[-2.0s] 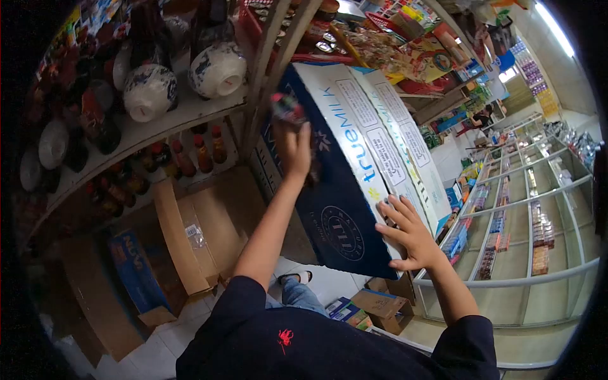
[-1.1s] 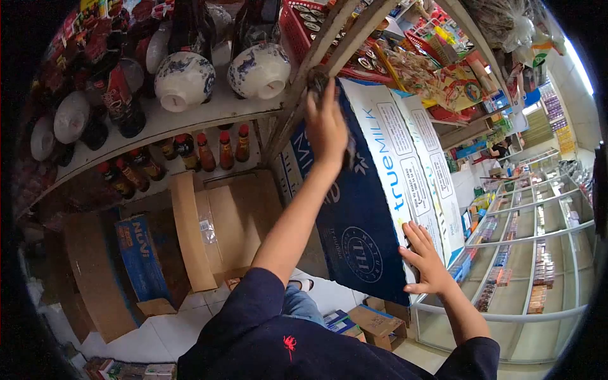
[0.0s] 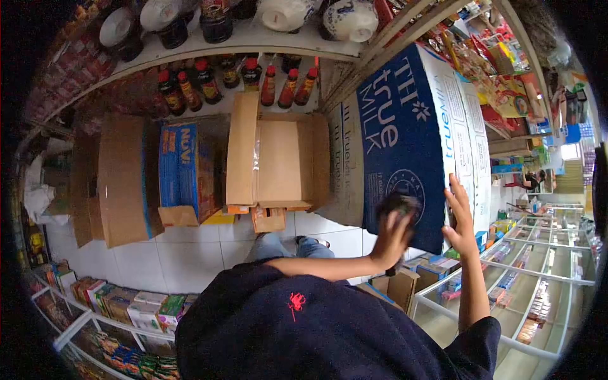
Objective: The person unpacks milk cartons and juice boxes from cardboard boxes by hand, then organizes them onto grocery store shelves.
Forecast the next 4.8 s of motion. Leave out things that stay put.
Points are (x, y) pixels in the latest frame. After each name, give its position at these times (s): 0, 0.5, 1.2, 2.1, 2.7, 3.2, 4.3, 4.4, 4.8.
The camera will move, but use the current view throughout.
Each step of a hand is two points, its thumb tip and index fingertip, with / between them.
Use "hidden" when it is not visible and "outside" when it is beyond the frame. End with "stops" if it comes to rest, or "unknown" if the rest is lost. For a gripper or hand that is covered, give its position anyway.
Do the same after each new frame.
dark patterned cleaning cloth: (399, 209) (287, 191) (242, 225) (221, 265) (268, 238) (274, 240) (215, 208) (224, 223) (218, 210)
plain brown cardboard box with barcode sticker: (277, 160) (277, 160) (268, 152) (262, 162) (288, 146) (276, 157) (257, 174) stops
left hand: (407, 233)/(411, 209) (287, 179)/(288, 182) (248, 204)/(218, 194) (225, 246)/(214, 231) (269, 216)/(268, 208) (287, 221)/(287, 222) (225, 179)/(222, 177) (230, 202)/(222, 194) (216, 183)/(194, 170)
right hand: (442, 227)/(444, 189) (336, 264)/(334, 248) (317, 190)/(316, 193) (317, 185)/(317, 180) (333, 173)/(346, 160) (313, 182)/(320, 174) (303, 176)/(311, 161) (302, 177)/(312, 160) (320, 197)/(306, 198)

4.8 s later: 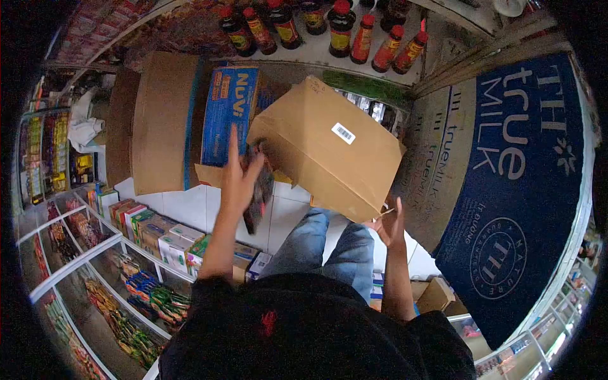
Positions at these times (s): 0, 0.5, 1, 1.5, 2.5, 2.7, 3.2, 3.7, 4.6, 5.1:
dark patterned cleaning cloth: (259, 190) (277, 197) (268, 205) (284, 220) (287, 212) (282, 220) (276, 185) (276, 173) (263, 177) (295, 166)
plain brown cardboard box with barcode sticker: (328, 147) (351, 163) (351, 169) (356, 165) (350, 153) (358, 152) (371, 139) (365, 136) (372, 140) (372, 135)
left hand: (263, 155)/(240, 129) (289, 170)/(283, 160) (286, 184)/(286, 176) (298, 190)/(292, 216) (300, 195)/(300, 177) (294, 196)/(297, 183) (280, 137)/(282, 147) (292, 136)/(290, 136) (283, 144)/(283, 141) (294, 140)/(297, 146)
right hand: (397, 197)/(379, 191) (386, 208)/(382, 204) (397, 201)/(395, 195) (398, 200)/(395, 196) (396, 191)/(402, 184) (400, 194)/(410, 185) (429, 164)/(435, 160) (424, 160)/(425, 153) (438, 166)/(441, 157) (371, 215)/(381, 195)

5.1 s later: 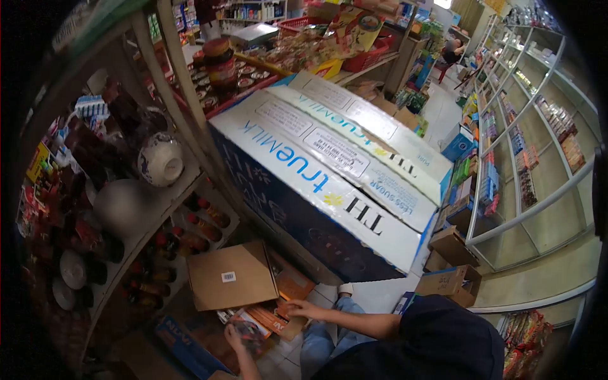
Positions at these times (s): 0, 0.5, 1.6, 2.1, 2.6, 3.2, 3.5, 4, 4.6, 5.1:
dark patterned cleaning cloth: (249, 334) (312, 343) (437, 216) (411, 220) (426, 202) (419, 208) (444, 183) (443, 193) (404, 222) (401, 218)
left hand: (230, 324)/(237, 325) (271, 341)/(295, 324) (435, 183)/(422, 164) (445, 172)/(432, 170) (438, 180)/(426, 177) (442, 168)/(434, 165) (441, 165)/(437, 155) (442, 165)/(438, 155) (440, 166)/(435, 157) (435, 166)/(431, 159)
right hand: (288, 315)/(287, 298) (319, 348)/(302, 333) (431, 223)/(441, 201) (405, 215)/(412, 210) (422, 199)/(425, 191) (419, 202)/(421, 197) (443, 180)/(450, 173) (442, 185)/(447, 177) (405, 216)/(409, 211) (401, 211)/(403, 208)

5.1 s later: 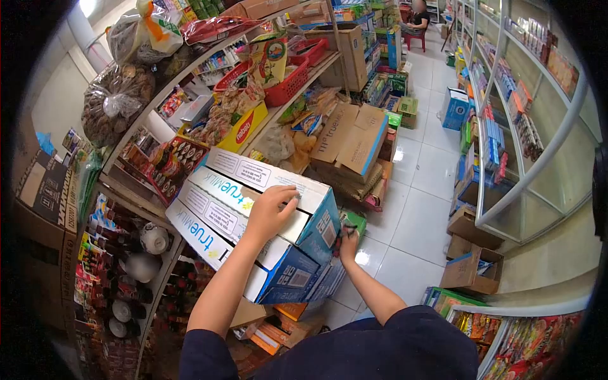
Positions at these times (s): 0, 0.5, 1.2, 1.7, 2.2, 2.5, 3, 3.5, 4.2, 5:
dark patterned cleaning cloth: (344, 236) (333, 213) (338, 241) (320, 251) (320, 245) (326, 247) (334, 240) (264, 212) (256, 199) (284, 233)
left hand: (294, 202)/(294, 194) (293, 201)/(294, 195) (291, 201)/(293, 194) (291, 202)/(292, 195) (291, 202)/(292, 196) (291, 203)/(292, 197) (289, 200)/(288, 197) (273, 220)/(251, 189) (249, 211)/(252, 194) (284, 240)/(279, 221)
right hand: (340, 229)/(347, 225) (324, 214)/(335, 202) (335, 233)/(343, 225) (306, 258)/(315, 244) (306, 253)/(313, 239) (316, 250)/(322, 235) (326, 246)/(331, 230) (292, 239)/(288, 204) (291, 243)/(291, 202) (292, 243)/(294, 205)

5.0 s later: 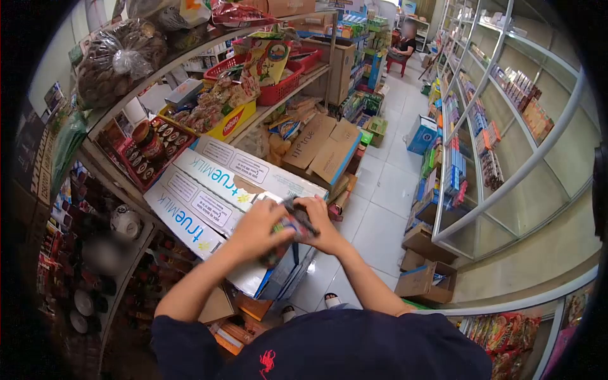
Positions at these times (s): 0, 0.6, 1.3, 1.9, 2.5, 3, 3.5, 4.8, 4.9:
dark patterned cleaning cloth: (290, 228) (322, 204) (305, 182) (218, 145) (207, 140) (308, 182) (250, 163) (202, 142) (194, 139)
left hand: (291, 235)/(284, 216) (312, 195)/(309, 187) (256, 171)/(264, 175) (254, 174)/(264, 180) (262, 175)/(268, 180) (244, 166)/(264, 173) (232, 171)/(261, 177) (225, 174)/(266, 177) (225, 176)/(266, 178)
right hand: (292, 239)/(296, 203) (321, 230)/(324, 190) (312, 194)/(295, 176) (220, 149)/(212, 139) (207, 143)/(201, 135) (312, 194)/(304, 184) (253, 171)/(245, 160) (202, 147)/(196, 137) (191, 144)/(188, 133)

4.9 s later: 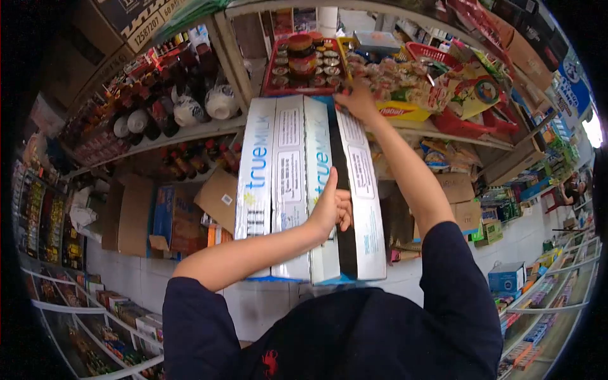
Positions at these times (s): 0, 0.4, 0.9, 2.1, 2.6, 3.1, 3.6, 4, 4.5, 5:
dark patterned cleaning cloth: (343, 95) (374, 252) (399, 287) (383, 181) (367, 132) (355, 202) (418, 224) (190, 294) (245, 226) (246, 214)
left hand: (328, 169)/(362, 207) (329, 164)/(363, 202) (361, 270)/(371, 231) (382, 255)/(371, 226) (382, 254)/(372, 225) (383, 253)/(375, 229) (385, 304)/(392, 266) (216, 307)/(171, 288) (241, 236)/(260, 224) (238, 220)/(246, 210)
right hand: (335, 98)/(343, 85) (368, 263)/(369, 246) (408, 292)/(411, 268) (380, 186)/(385, 165) (366, 129)/(368, 119) (353, 199)/(352, 195) (434, 220)/(425, 194) (223, 350)/(204, 288) (226, 260)/(236, 237) (223, 258)/(236, 237)

